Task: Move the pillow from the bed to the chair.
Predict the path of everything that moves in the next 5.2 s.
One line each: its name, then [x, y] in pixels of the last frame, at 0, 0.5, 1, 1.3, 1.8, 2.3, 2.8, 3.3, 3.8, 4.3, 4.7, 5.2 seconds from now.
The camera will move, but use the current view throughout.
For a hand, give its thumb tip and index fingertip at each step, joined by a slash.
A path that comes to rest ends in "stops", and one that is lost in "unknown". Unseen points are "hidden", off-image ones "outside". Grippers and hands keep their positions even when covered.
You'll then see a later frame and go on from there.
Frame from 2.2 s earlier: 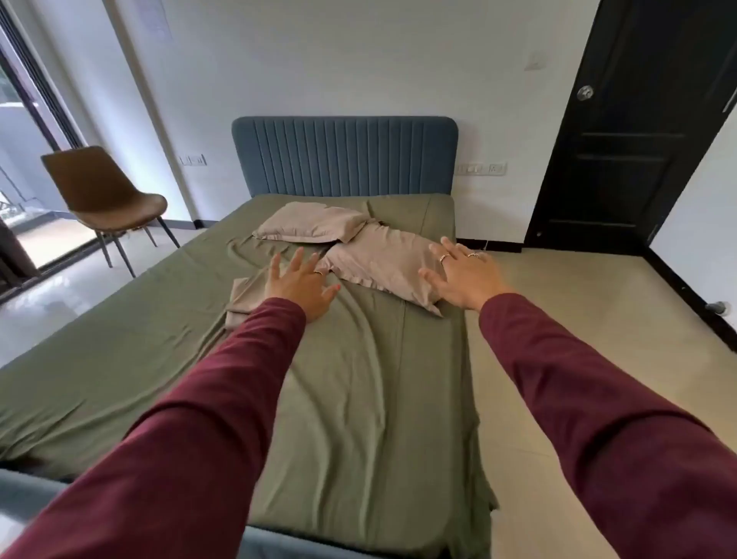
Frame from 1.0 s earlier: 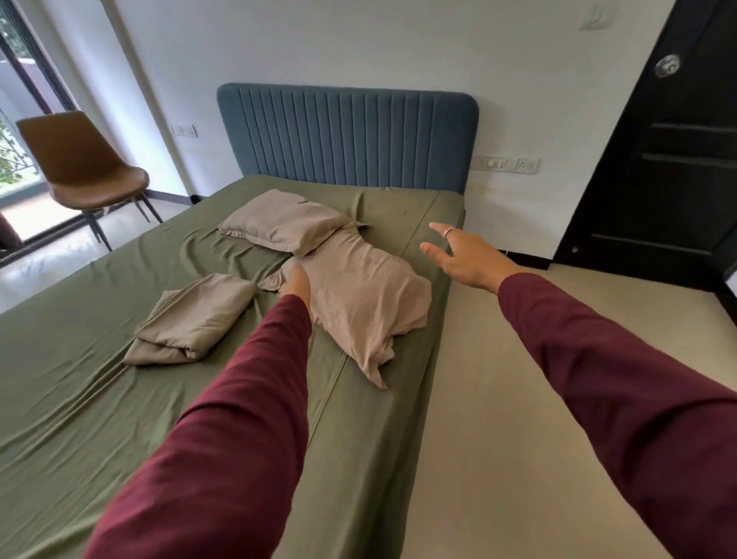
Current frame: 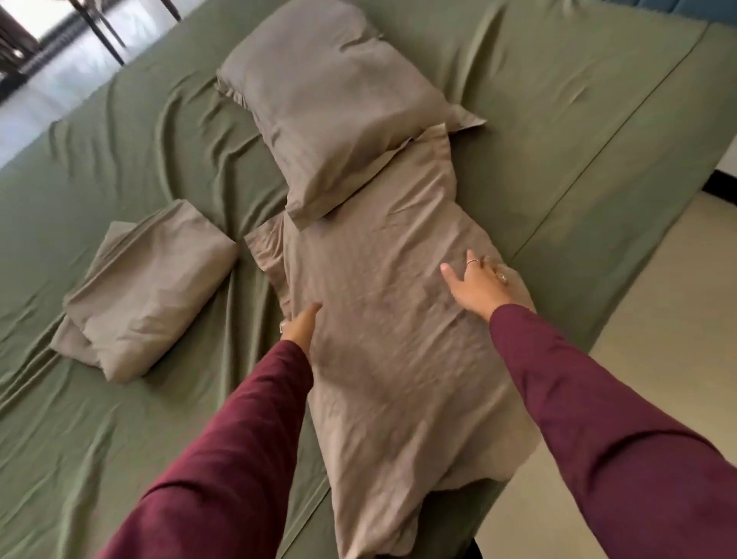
beige pillow: [397, 340] [402, 335] [355, 420] outside outside outside outside hidden outside outside outside outside
left hand: [322, 295]/[299, 315] [323, 299]/[311, 331] [161, 375]/[175, 392] outside unknown
right hand: [444, 263]/[474, 248] [435, 246]/[472, 257] [412, 289]/[445, 294] outside unknown

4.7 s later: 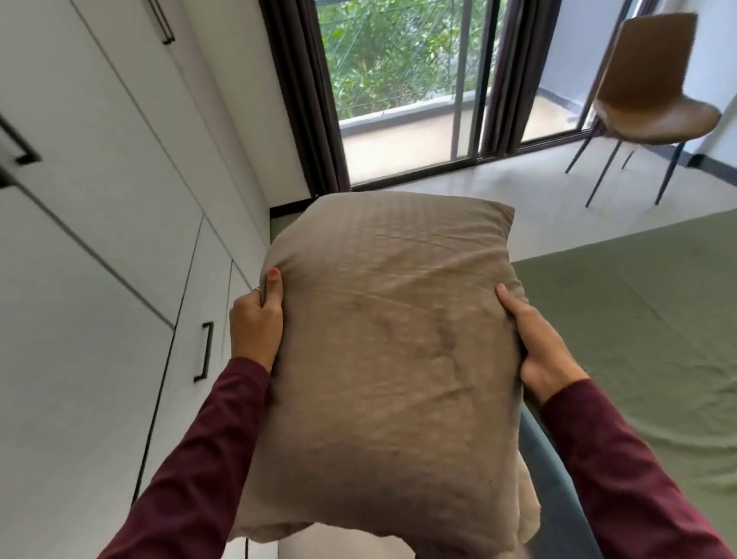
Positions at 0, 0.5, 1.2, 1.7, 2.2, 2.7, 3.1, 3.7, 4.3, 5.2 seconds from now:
beige pillow: [389, 363] [406, 206] [424, 140] [492, 116] [538, 92] [584, 75] [628, 75] [649, 86] [669, 92] [669, 92]
left hand: [276, 266]/[273, 314] [340, 134]/[335, 161] [396, 78]/[388, 93] [477, 59]/[468, 75] [530, 39]/[520, 56] [592, 23]/[578, 37] [638, 24]/[624, 38] [656, 48]/[645, 56] [645, 83]/[650, 86] [729, 91]/outside
right hand: [490, 283]/[478, 289] [478, 155]/[469, 166] [481, 111]/[476, 120] [549, 86]/[546, 96] [595, 60]/[592, 69] [641, 53]/[637, 57] [688, 55]/[683, 63] [693, 81]/[689, 89] [661, 85]/[662, 95] [724, 118]/[721, 132]

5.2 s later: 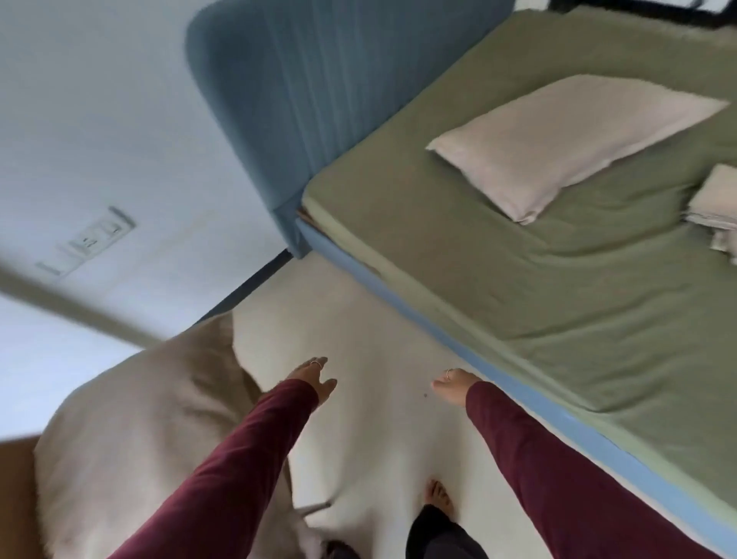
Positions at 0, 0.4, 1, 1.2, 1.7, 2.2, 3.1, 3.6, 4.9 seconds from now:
beige pillow: [564, 138] [564, 138] [564, 138] [564, 138] [564, 138] [564, 138] [532, 142] [475, 168] [137, 416]
left hand: [333, 378]/[323, 354] [439, 298]/[434, 273] [406, 171]/[404, 157] [401, 140]/[401, 128] [441, 93]/[443, 82] [496, 101]/[493, 95] [512, 106]/[496, 114] [440, 115]/[418, 126] outside
right hand: [433, 383]/[441, 380] [539, 345]/[542, 352] [504, 219]/[508, 225] [508, 189]/[512, 195] [555, 123]/[558, 132] [578, 152]/[585, 165] [586, 141]/[580, 168] [545, 141]/[545, 165] [113, 259]/[144, 287]

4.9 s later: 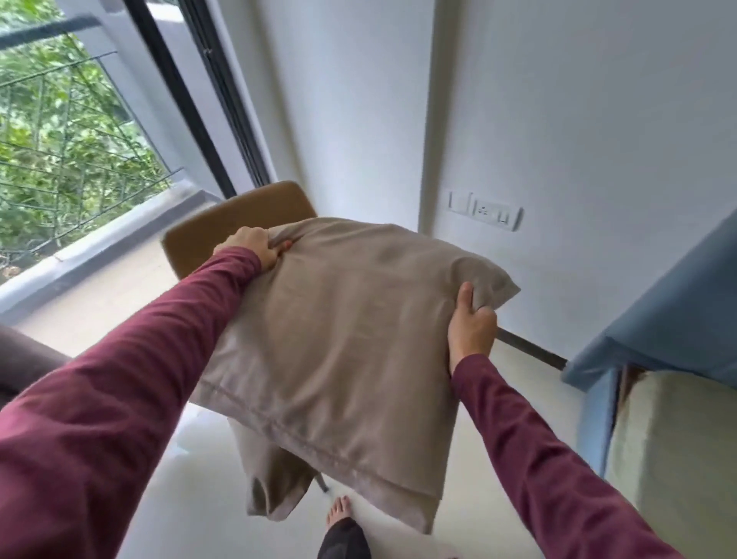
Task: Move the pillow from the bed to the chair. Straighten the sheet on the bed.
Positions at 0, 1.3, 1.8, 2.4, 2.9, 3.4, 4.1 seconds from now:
beige pillow: [351, 352] [331, 293] [331, 293] hidden hidden hidden hidden
olive green bed sheet: [685, 461] [685, 461] [685, 461] [685, 461] [685, 461] [685, 461] outside
left hand: [292, 241]/[265, 249] [434, 337]/[435, 315] [649, 401]/[651, 377] [703, 414]/[719, 412] [732, 411]/outside [700, 423]/[709, 437] [648, 443]/[652, 450]
right hand: [471, 281]/[457, 307] [511, 376]/[521, 376] outside outside outside [675, 501]/[684, 515] [631, 521]/[643, 530]

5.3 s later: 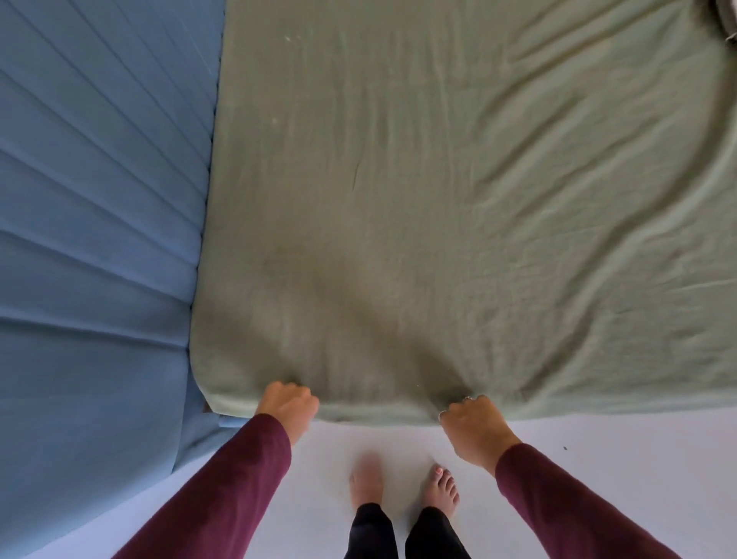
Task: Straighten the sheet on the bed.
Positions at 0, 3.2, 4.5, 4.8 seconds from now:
olive green bed sheet: [472, 196] [369, 168] [515, 177] [549, 172]
left hand: [303, 407]/[305, 398] [209, 421]/[212, 417] [404, 425]/[409, 403] [532, 393]/[520, 374]
right hand: [459, 423]/[451, 420] [283, 450]/[288, 444] [564, 396]/[564, 370] [637, 400]/[636, 360]

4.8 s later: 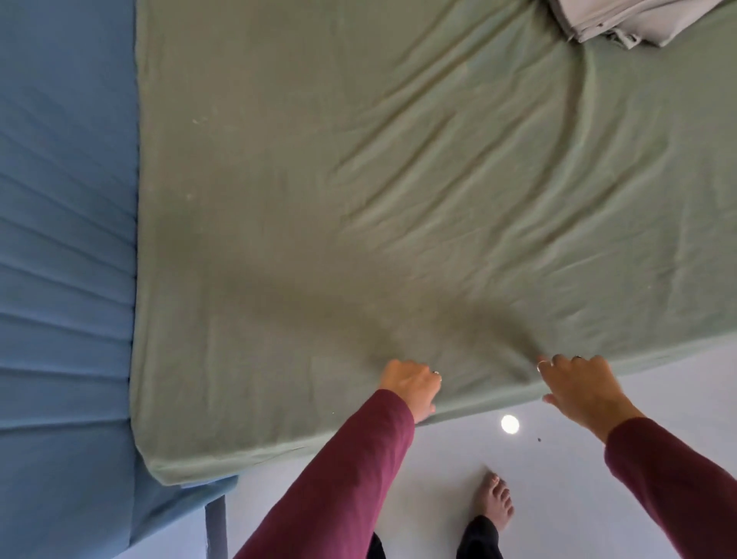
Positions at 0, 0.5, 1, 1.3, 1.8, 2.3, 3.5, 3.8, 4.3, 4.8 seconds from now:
olive green bed sheet: [426, 190] [492, 187] [504, 168] [529, 172] [572, 161] [621, 135] outside outside [736, 98] [704, 109]
left hand: [433, 399]/[424, 382] [508, 384]/[508, 384] [523, 382]/[522, 388] [572, 372]/[553, 366] [623, 349]/[622, 351] [690, 345]/[665, 338] outside outside outside outside
right hand: [533, 385]/[530, 347] [587, 360]/[561, 343] [598, 374]/[567, 364] [631, 353]/[624, 331] [725, 332]/[686, 325] outside/[734, 328] outside outside outside outside

